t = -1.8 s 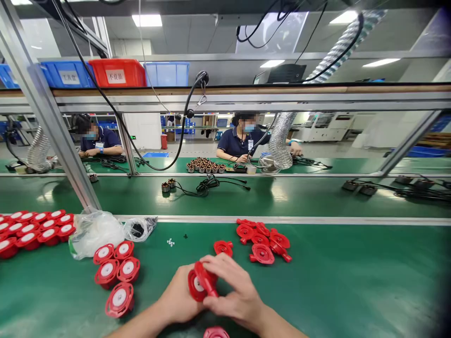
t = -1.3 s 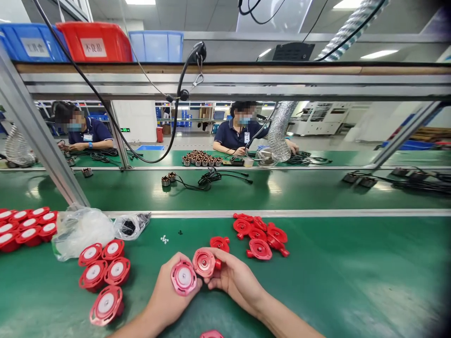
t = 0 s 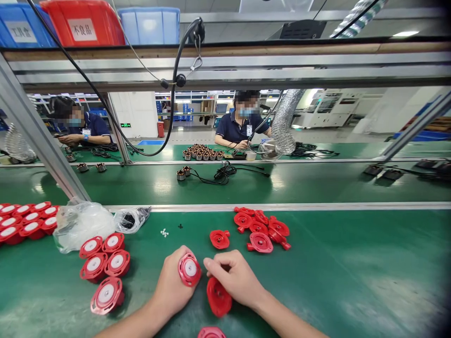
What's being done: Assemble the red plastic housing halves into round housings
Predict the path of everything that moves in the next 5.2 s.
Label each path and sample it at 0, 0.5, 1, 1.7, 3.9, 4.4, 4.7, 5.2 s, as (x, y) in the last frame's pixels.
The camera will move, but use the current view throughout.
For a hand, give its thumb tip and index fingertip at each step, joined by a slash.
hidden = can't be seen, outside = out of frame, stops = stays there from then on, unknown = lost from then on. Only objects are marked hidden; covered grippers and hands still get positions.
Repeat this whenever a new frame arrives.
red round housing body: (190, 269) (191, 274) (186, 275) (188, 276) hidden (188, 284) (190, 285) (194, 288)
red housing cover with spout: (218, 296) (223, 313) (237, 294) (228, 285) hidden hidden hidden (228, 296)
white impeller with black rotor: (190, 268) (199, 273) (210, 253) (207, 263) hidden hidden hidden (204, 288)
left hand: (199, 271)/(194, 269) (195, 278)/(197, 273) (208, 275)/(194, 272) (209, 279)/(193, 272) unknown
right hand: (204, 260)/(206, 279) (202, 277)/(197, 271) (212, 247)/(210, 258) (208, 266)/(207, 264) unknown

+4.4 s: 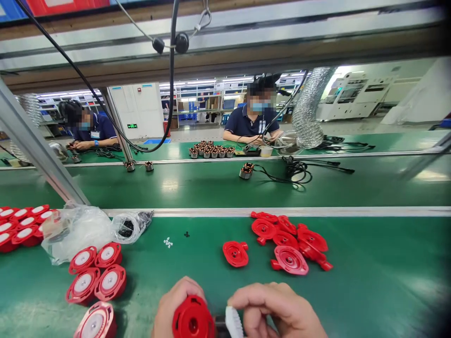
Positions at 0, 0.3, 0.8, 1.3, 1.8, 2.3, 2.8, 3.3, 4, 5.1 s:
red round housing body: (193, 321) (196, 323) (201, 325) (201, 324) (197, 323) (197, 317) (194, 313) (180, 297) (174, 305) (190, 319)
red housing cover with spout: hidden hidden outside outside outside outside outside (215, 302) (212, 298) (198, 326)
white impeller with black rotor: hidden hidden (216, 332) (212, 324) (199, 319) (200, 312) (196, 307) (181, 290) (176, 298) hidden
left hand: (215, 319)/(201, 314) (213, 327)/(205, 318) outside/(204, 322) (210, 337)/(206, 324) outside/(207, 315) (219, 331)/(204, 313) (217, 324)/(201, 311) (211, 303)/(191, 297) (206, 304)/(191, 295) (210, 336)/(203, 320)

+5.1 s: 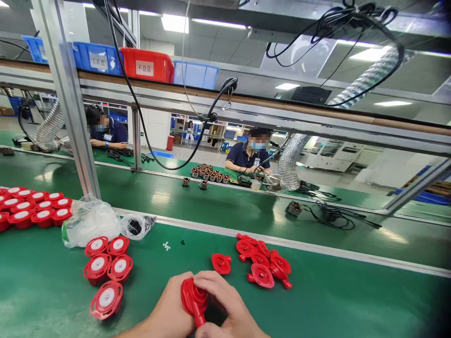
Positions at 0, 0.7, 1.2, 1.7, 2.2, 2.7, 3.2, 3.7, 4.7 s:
red round housing body: (189, 297) (188, 297) (189, 270) (203, 293) (215, 331) stops
red housing cover with spout: (196, 299) (194, 298) (196, 272) (207, 296) (200, 324) (200, 324) (200, 324) (200, 324) hidden
red housing body with white impeller: (121, 268) (121, 268) (121, 268) (121, 268) (121, 268) (157, 264) (175, 278) (192, 282) (186, 293)
red housing cover with spout: (221, 264) (221, 264) (221, 264) (221, 264) (220, 265) (227, 254) (227, 258) (219, 253) (194, 296)
left hand: (201, 313)/(197, 301) (198, 300)/(199, 301) (188, 276)/(189, 258) (190, 302)/(207, 289) (179, 292)/(189, 264) (156, 294)/(178, 276) (171, 297)/(179, 253) (197, 280)/(198, 264) (205, 313)/(200, 302)
right hand: outside/(195, 284) (191, 323)/(194, 287) (207, 286)/(201, 273) (218, 260)/(216, 248) (211, 271)/(214, 252) (219, 249)/(218, 252) (224, 255)/(221, 252) (225, 266)/(217, 247) (208, 321)/(191, 281)

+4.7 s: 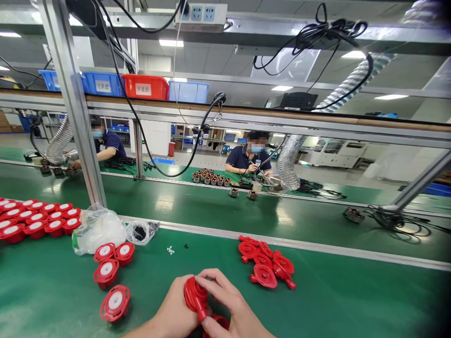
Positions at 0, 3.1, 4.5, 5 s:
red round housing body: (217, 327) outside hidden hidden
red housing body with white impeller: (190, 294) (377, 336) hidden hidden
red housing cover with spout: (197, 296) (374, 327) hidden hidden
left hand: (209, 314)/(204, 303) (208, 293)/(206, 281) unknown
right hand: (212, 320)/(194, 281) (392, 333)/(348, 294) (233, 255)/(242, 243) (236, 245)/(240, 236)

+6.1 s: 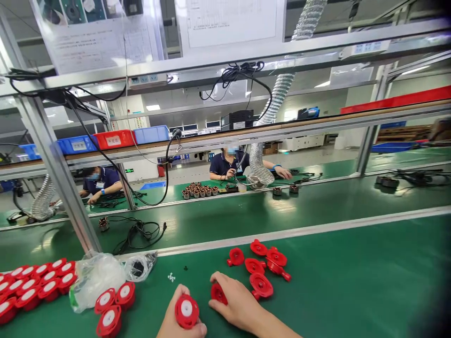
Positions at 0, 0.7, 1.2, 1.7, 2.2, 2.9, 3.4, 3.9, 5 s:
red housing body with white impeller: (187, 311) (194, 313) (189, 321) (189, 326) (191, 328) (192, 326) (198, 298) (186, 298) hidden
red housing cover with spout: (219, 293) (215, 291) (203, 293) (196, 326) (196, 328) (196, 325) (211, 296) (194, 299) hidden
red housing cover with spout: (236, 256) (236, 256) (236, 256) (236, 256) (236, 256) (236, 256) (236, 256) (236, 256) (227, 260)
left hand: (205, 327)/(193, 303) (207, 332)/(203, 304) outside/(198, 323) outside/(204, 328) outside/(203, 330) (209, 334)/(203, 327) (189, 314)/(188, 283) (193, 304)/(188, 286) unknown
right hand: (214, 302)/(212, 287) (210, 286)/(208, 288) (210, 306)/(202, 282) outside/(194, 314) outside/(194, 318) outside/(198, 315) (214, 306)/(210, 283) (212, 310)/(206, 298) (224, 274)/(223, 257)

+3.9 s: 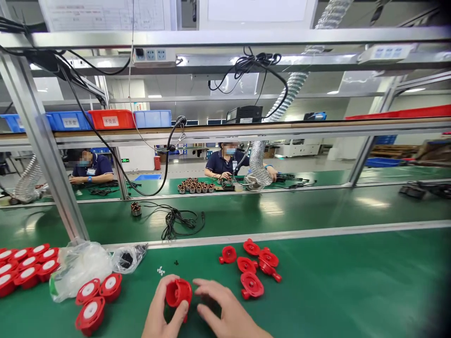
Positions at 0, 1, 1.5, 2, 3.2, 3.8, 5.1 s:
red housing body with white impeller: (176, 294) hidden hidden outside outside hidden hidden
red housing body with white impeller: (111, 285) (111, 285) (111, 285) (130, 289) (181, 306) (179, 310) (180, 311)
red housing cover with spout: (228, 254) (220, 257) (216, 276) (210, 300) (202, 285) (189, 311) (188, 313)
right hand: (202, 307)/(196, 294) (216, 270)/(216, 254) (211, 283)/(209, 269) (203, 314)/(201, 293) (204, 309)/(196, 274) (199, 335)/(187, 297) (189, 333)/(187, 297)

